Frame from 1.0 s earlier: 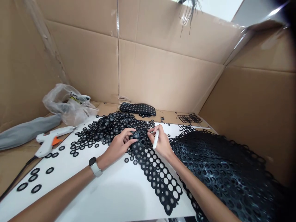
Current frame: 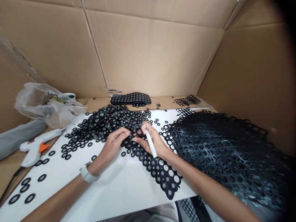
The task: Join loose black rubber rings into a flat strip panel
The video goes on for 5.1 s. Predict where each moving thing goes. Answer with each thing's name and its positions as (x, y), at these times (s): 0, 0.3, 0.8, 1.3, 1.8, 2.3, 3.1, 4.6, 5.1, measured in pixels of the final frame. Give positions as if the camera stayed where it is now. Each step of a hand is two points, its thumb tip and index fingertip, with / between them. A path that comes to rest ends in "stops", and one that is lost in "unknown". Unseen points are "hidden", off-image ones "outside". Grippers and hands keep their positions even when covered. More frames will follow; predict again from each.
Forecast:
white pen-shaped tool: (151, 143) (153, 138) (152, 133) (152, 137) (155, 139) (150, 137) (155, 138) hidden (152, 138)
black rubber ring strip: (155, 163) (155, 162) (155, 161) (155, 162) (156, 162) (157, 162) (154, 161) (153, 158) (151, 159)
left hand: (130, 132)/(131, 139) (115, 120)/(118, 123) (134, 136)/(135, 132) (134, 136)/(135, 133) (121, 124)/(122, 127) (127, 134)/(132, 132) (133, 136)/(135, 139) (128, 135)/(131, 131) (133, 139)/(135, 133)
right hand: (134, 139)/(144, 133) (136, 135)/(147, 131) (136, 132)/(149, 127) (134, 139)/(147, 130) (135, 138)/(148, 131) (138, 141)/(148, 130) (136, 143)/(149, 132) unknown

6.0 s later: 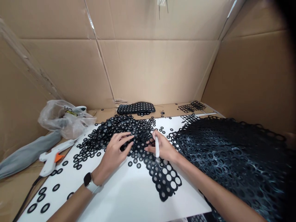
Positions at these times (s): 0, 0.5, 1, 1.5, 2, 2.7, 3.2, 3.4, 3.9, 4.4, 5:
white pen-shaped tool: (157, 146) (158, 155) (157, 145) (158, 152) (154, 147) (154, 151) (156, 152) (157, 152) (157, 145) (160, 149) (160, 143)
black rubber ring strip: (155, 163) (152, 158) (152, 156) (149, 156) (149, 157) (146, 159) (147, 157) (146, 152) (147, 147) (146, 148) (145, 143)
left hand: (133, 142)/(136, 138) (135, 141)/(136, 145) (129, 141)/(133, 136) (135, 142)/(138, 144) (133, 144)/(137, 142) (141, 155)/(142, 148) (139, 154)/(139, 150) (135, 146)/(138, 148) (130, 144)/(135, 138) (138, 151)/(142, 147) (128, 142)/(133, 138)
right hand: (145, 149)/(154, 140) (142, 150)/(153, 144) (145, 148)/(154, 139) (140, 150)/(152, 142) (143, 155)/(152, 141) (140, 159)/(150, 145) (140, 158)/(149, 146) (140, 154)/(150, 145) (142, 148)/(153, 140) (139, 155)/(151, 143) (143, 143)/(156, 138)

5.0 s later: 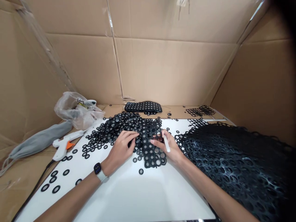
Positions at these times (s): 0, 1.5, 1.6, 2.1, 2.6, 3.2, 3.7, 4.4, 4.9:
white pen-shaped tool: (166, 142) (164, 151) (166, 151) (168, 148) (168, 140) (168, 148) (164, 150) (166, 149) (168, 146)
black rubber ring strip: (152, 141) (150, 141) (151, 140) (154, 137) (156, 134) (155, 135) (150, 138) (152, 137) (151, 136)
left hand: (134, 138)/(140, 134) (142, 143)/(145, 146) (139, 139)/(142, 143) (133, 132)/(135, 134) (138, 136)/(141, 131) (144, 144)/(150, 137) (131, 130)/(134, 132) (144, 145)/(148, 140) (128, 128)/(132, 129)
right hand: (150, 141)/(162, 138) (145, 152)/(157, 143) (145, 150)/(158, 142) (150, 141)/(163, 139) (153, 137)/(166, 135) (148, 147)/(159, 139) (145, 146)/(156, 142) (146, 150)/(160, 141) (150, 143)/(163, 139)

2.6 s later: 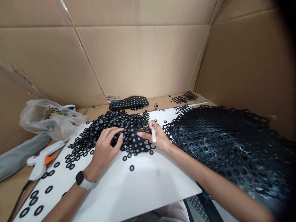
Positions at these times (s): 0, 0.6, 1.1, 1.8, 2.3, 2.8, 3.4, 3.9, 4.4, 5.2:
white pen-shaped tool: (153, 133) (153, 141) (150, 144) (152, 143) (154, 139) (153, 139) (152, 145) (151, 142) (153, 138) (154, 139)
black rubber ring strip: (140, 130) (139, 132) (135, 135) (137, 134) (137, 132) (137, 132) (136, 133) (135, 131) (135, 131) (137, 130)
left hand: (123, 136)/(126, 130) (130, 142)/(134, 135) (113, 130)/(118, 133) (130, 143)/(134, 137) (111, 130)/(116, 129) (129, 141)/(133, 136) (129, 137)/(131, 143) (119, 130)/(122, 134) (124, 136)/(126, 132) (130, 142)/(133, 136)
right hand: (137, 134)/(151, 129) (132, 145)/(145, 134) (130, 144)/(143, 138) (131, 148)/(146, 136) (135, 140)/(149, 133) (133, 142)/(147, 134) (132, 146)/(147, 137) (134, 145)/(146, 134) (135, 139)/(150, 131) (135, 140)/(148, 132)

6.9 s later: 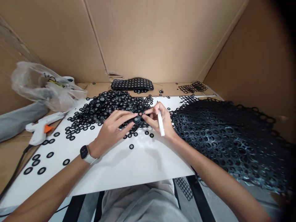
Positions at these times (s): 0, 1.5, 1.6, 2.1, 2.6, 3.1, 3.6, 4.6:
white pen-shaped tool: (160, 123) (153, 116) (154, 115) (156, 119) (159, 112) (156, 120) (155, 124) (158, 117)
black rubber ring strip: (142, 113) (148, 141) (148, 140) stops
right hand: (143, 113)/(156, 112) (150, 115)/(155, 110) (150, 115)/(155, 109) (147, 114)/(156, 110) (142, 114)/(156, 107) (137, 125)/(150, 114) (135, 127)/(147, 118) (140, 117)/(152, 112)

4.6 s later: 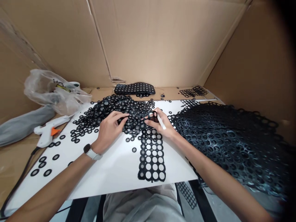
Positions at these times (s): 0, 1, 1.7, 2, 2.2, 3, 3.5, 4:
white pen-shaped tool: (160, 121) (160, 126) (158, 128) (159, 124) (160, 121) (159, 125) (158, 122) hidden
left hand: (128, 119)/(129, 116) (139, 125)/(139, 122) (131, 119)/(133, 121) (122, 114)/(125, 114) (128, 120)/(132, 118) (138, 126)/(141, 123) (124, 116)/(127, 117) (140, 127)/(141, 117)
right hand: (144, 122)/(155, 117) (139, 131)/(150, 121) (142, 129)/(152, 122) (146, 128)/(154, 119) (145, 122)/(157, 116) (140, 130)/(152, 121) (143, 127)/(155, 118) unknown

